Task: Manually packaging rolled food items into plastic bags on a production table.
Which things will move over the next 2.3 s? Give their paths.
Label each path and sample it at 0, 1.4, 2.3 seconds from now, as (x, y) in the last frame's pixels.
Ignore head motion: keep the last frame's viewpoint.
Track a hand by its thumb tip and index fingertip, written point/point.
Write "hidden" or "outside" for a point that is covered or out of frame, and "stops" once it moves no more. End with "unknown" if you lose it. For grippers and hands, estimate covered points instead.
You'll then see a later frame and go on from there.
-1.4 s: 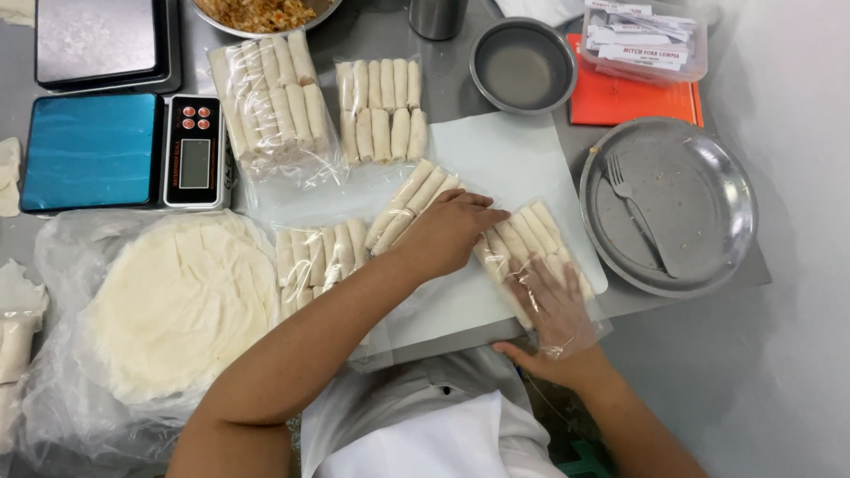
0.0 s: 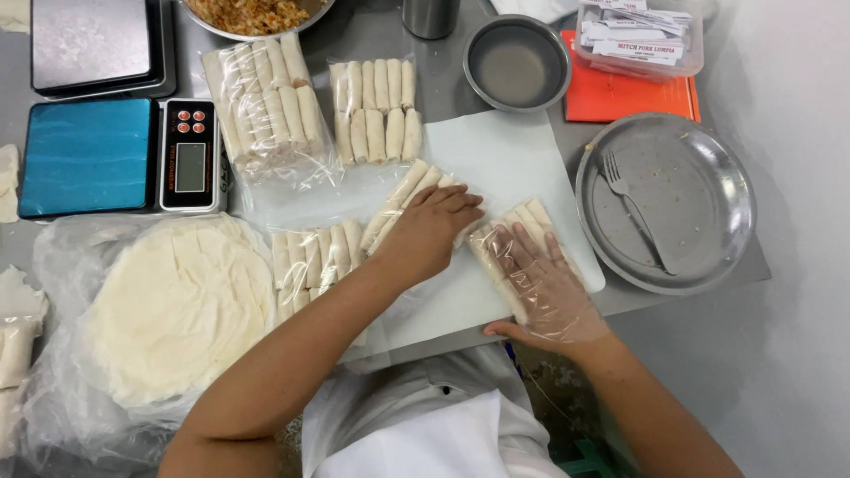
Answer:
clear plastic bag of spring rolls: (527, 263) (529, 265) (414, 207)
clear plastic bag of spring rolls: (408, 208) (394, 223) (394, 223)
left hand: (452, 235)/(481, 213) (482, 339)/(500, 311) (333, 290)/(337, 274)
right hand: (481, 340)/(488, 247) (571, 378)/(576, 366) (461, 221)/(461, 227)

